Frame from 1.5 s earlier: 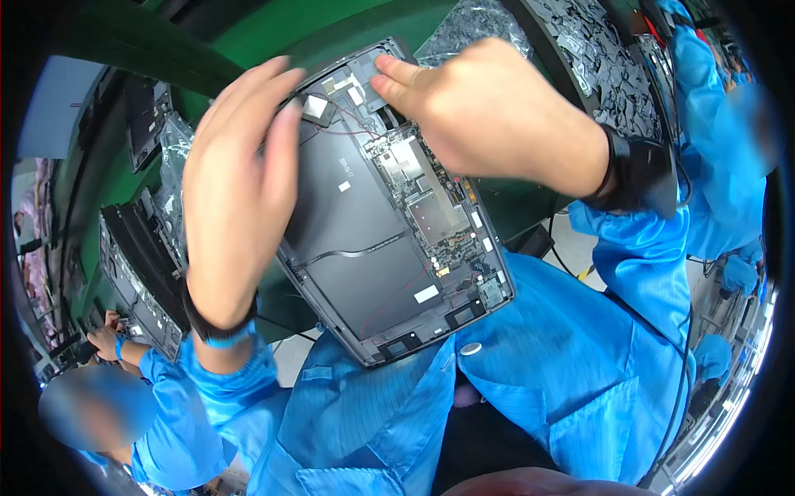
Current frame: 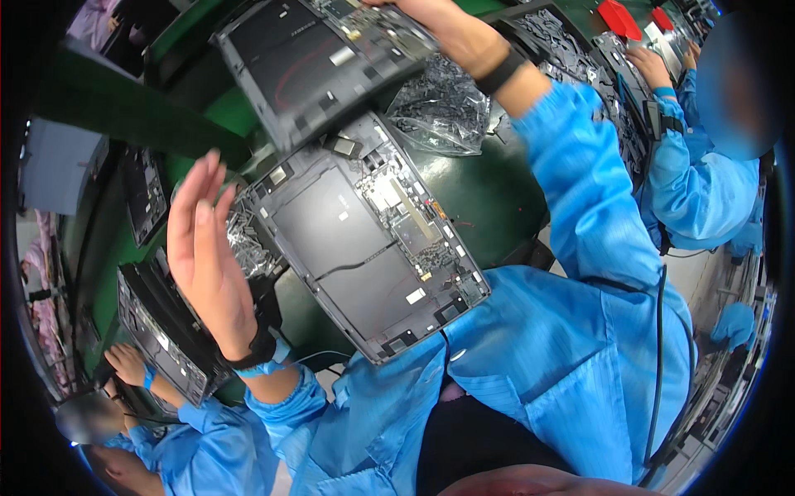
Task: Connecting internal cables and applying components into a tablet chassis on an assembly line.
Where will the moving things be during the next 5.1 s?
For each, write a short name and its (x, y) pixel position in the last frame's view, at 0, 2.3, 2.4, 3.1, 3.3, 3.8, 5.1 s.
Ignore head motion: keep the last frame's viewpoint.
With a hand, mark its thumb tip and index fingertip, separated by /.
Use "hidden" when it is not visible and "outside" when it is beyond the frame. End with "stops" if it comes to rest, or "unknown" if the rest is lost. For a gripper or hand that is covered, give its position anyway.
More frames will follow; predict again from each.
open gray tablet chassis: (320, 60) hidden hidden (288, 57) stops
open gray tablet chassis: hidden (342, 127) (336, 148) (380, 245) (369, 251) stops
gray plastic cover plate: hidden (183, 98) (183, 98) (342, 131) (387, 146) hidden (382, 223)
left hand: (200, 203)/(199, 162) (174, 171)/(199, 153) (171, 178)/(195, 162) (316, 159)/(321, 140) (359, 184)/(372, 139) (369, 275)/(372, 232) (271, 232)/(266, 223)
right hand: outside (487, 38)/(460, 31) (471, 52)/(451, 44) (423, 133)/(421, 129) (421, 137)/(417, 131) (420, 127)/(419, 123) (392, 129)/(392, 113)

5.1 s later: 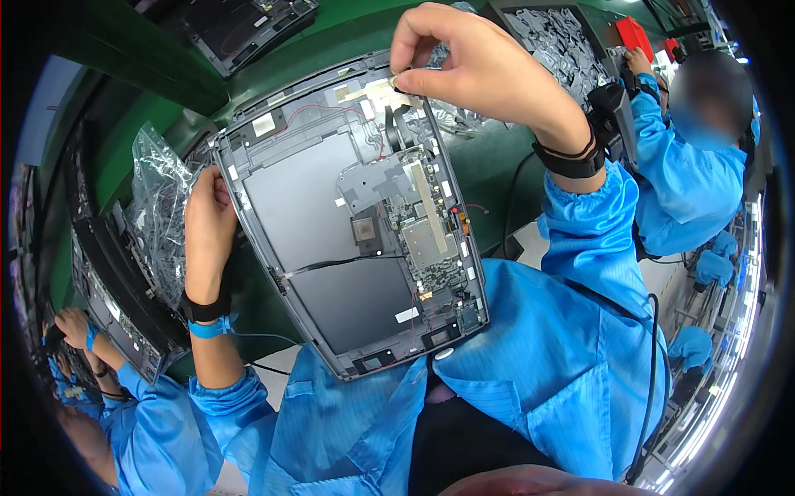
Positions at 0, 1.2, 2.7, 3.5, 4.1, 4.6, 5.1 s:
small gray button strip: hidden (196, 196) (284, 185) (308, 124) (373, 62) (361, 69) (357, 70)
left hand: (237, 190)/(232, 180) (190, 205)/(187, 193) (278, 200)/(270, 186) (297, 148)/(267, 81) (337, 80)/(338, 65) (346, 81)/(342, 74) (346, 81)/(338, 78)
right hand: (402, 79)/(405, 63) (417, 68)/(414, 58) (416, 77)/(408, 54) (324, 136)/(302, 115) (404, 58)/(410, 49) (400, 79)/(393, 70) (405, 75)/(406, 71)

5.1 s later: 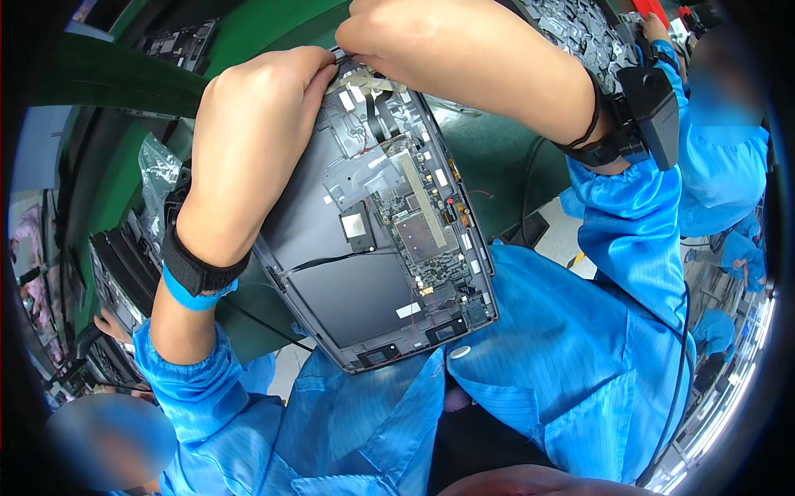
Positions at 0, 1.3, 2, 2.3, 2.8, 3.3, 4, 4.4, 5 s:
open gray tablet chassis: (366, 217) (366, 217) (366, 217) (366, 217) (366, 217) (366, 217) (354, 214) (332, 210) outside
gray plastic cover plate: (360, 179) (332, 198) (357, 162) (363, 105) (361, 75) (364, 79) (370, 84) (370, 84) hidden
left hand: (329, 70)/(321, 67) (336, 210)/(311, 184) (331, 192)/(322, 149) (358, 104)/(374, 75) (324, 72)/(313, 71) (323, 120)/(335, 86) (277, 289)/(241, 240) (264, 312)/(229, 258) (227, 215)/(218, 200)
right hand: (392, 55)/(392, 51) (436, 62)/(414, 45) (433, 151)/(419, 142) (422, 144)/(401, 130) (406, 124)/(390, 97) (381, 133)/(385, 107) (433, 123)/(430, 46) (446, 266)/(464, 131) outside

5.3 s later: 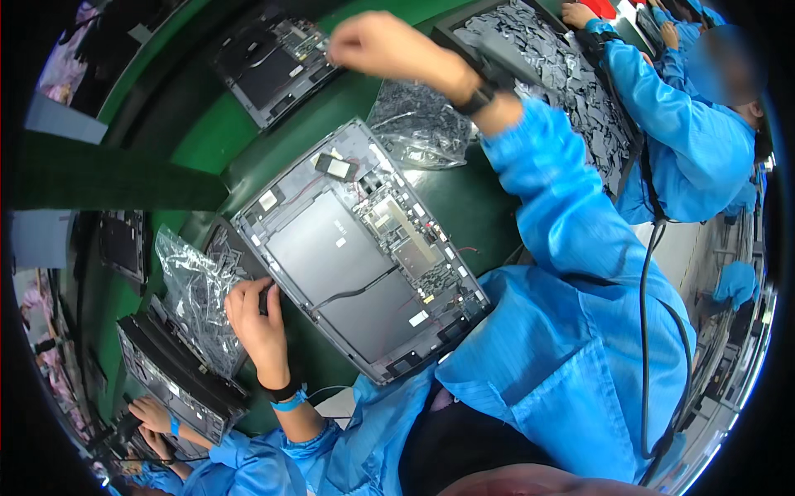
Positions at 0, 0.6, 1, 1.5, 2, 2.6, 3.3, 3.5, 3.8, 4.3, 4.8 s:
gray plastic cover plate: (349, 148) (349, 148) (349, 148) (349, 148) (349, 148) (329, 231) (358, 231) stops
small gray button strip: hidden hidden hidden hidden hidden hidden hidden hidden hidden (232, 278) (274, 276)
left hand: (273, 291)/(265, 284) (260, 297)/(255, 295) (248, 295)/(244, 294) (254, 156)/(245, 156) (261, 127)/(256, 115) (328, 239)/(318, 221) (251, 295)/(241, 281) (254, 303)/(243, 283) (251, 295)/(243, 280) (226, 290)/(226, 288) (267, 283)/(267, 273)
right hand: (336, 56)/(333, 56) (391, 156)/(388, 149) (385, 159)/(387, 149) (378, 142)/(368, 132) (397, 131)/(386, 119) (388, 175)/(358, 150) (404, 154)/(401, 147) (391, 166)/(385, 153) (398, 162)/(396, 154) (391, 128)/(386, 122) (361, 133)/(353, 125)

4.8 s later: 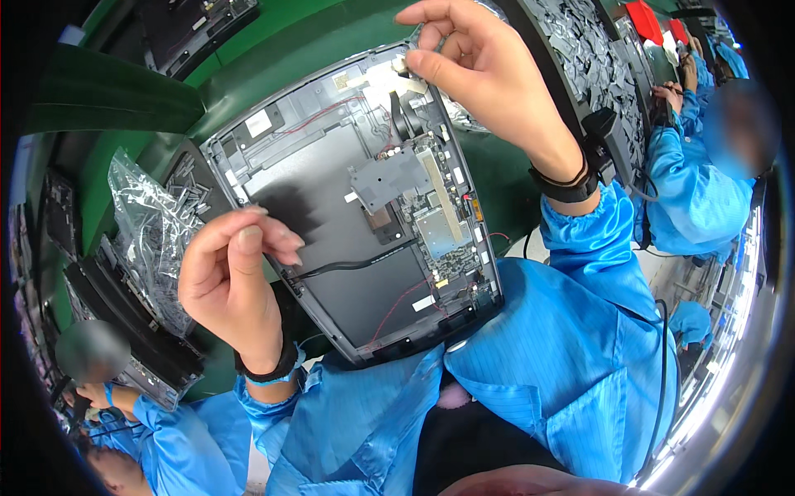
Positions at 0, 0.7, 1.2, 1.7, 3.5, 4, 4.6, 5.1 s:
gray plastic cover plate: (388, 180) (388, 180) (388, 180) (388, 180) (388, 180) (388, 180) (379, 179) (406, 98)
small gray button strip: (257, 216) (283, 205) (329, 148) (332, 60) (368, 45) (362, 49) hidden hidden
left hand: (245, 224)/(247, 209) (266, 214)/(261, 197) (299, 176)/(304, 155) (309, 66)/(307, 53) (344, 54)/(342, 43) (346, 51)/(334, 53) (358, 190)/(337, 157) (346, 44)/(342, 27)
right hand: (414, 54)/(405, 42) (425, 58)/(416, 33) (344, 176)/(318, 138) (396, 34)/(374, 23) (400, 45)/(400, 34) (395, 53)/(389, 46) (439, 131)/(437, 117) (443, 139)/(426, 114)

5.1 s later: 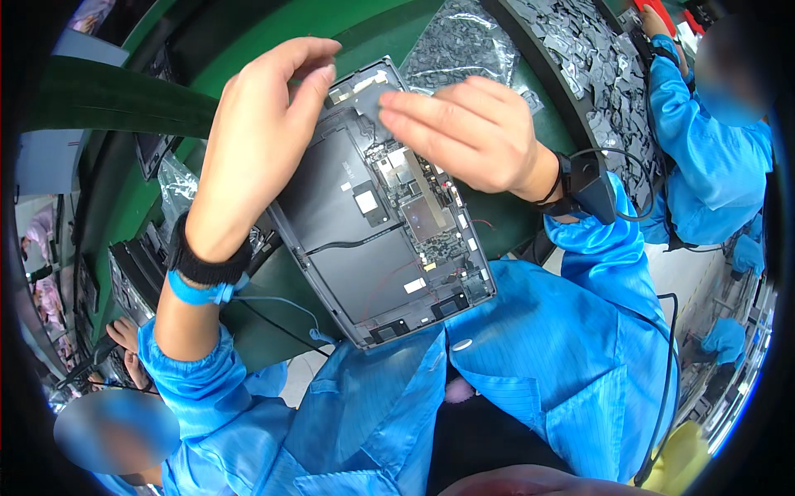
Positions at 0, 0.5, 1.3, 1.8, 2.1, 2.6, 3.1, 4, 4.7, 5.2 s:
open gray tablet chassis: (375, 211) (375, 211) (375, 211) (394, 213) (407, 194) (388, 197) (385, 199) (360, 200) (368, 205) (366, 202)
gray plastic cover plate: (376, 108) (374, 90) (364, 94) (356, 91) stops
stack of tablet chassis: hidden hidden hidden (318, 284) (343, 291) (327, 282) (327, 282) hidden hidden hidden
left hand: (334, 72)/(334, 59) (338, 82)/(332, 80) (323, 128)/(314, 118) (328, 141)/(324, 133) (331, 181)/(324, 182) (279, 213)/(267, 190) (332, 249)/(284, 204) (296, 252)/(294, 213) (301, 143)/(272, 85) (332, 144)/(312, 84)
right hand: (420, 140)/(396, 119) (406, 121)/(390, 106) (411, 121)/(387, 103) (434, 126)/(427, 108) (464, 114)/(441, 80) (448, 139)/(425, 106) (388, 86)/(371, 58) (426, 156)/(398, 131) (352, 96)/(343, 59) (364, 96)/(348, 58)

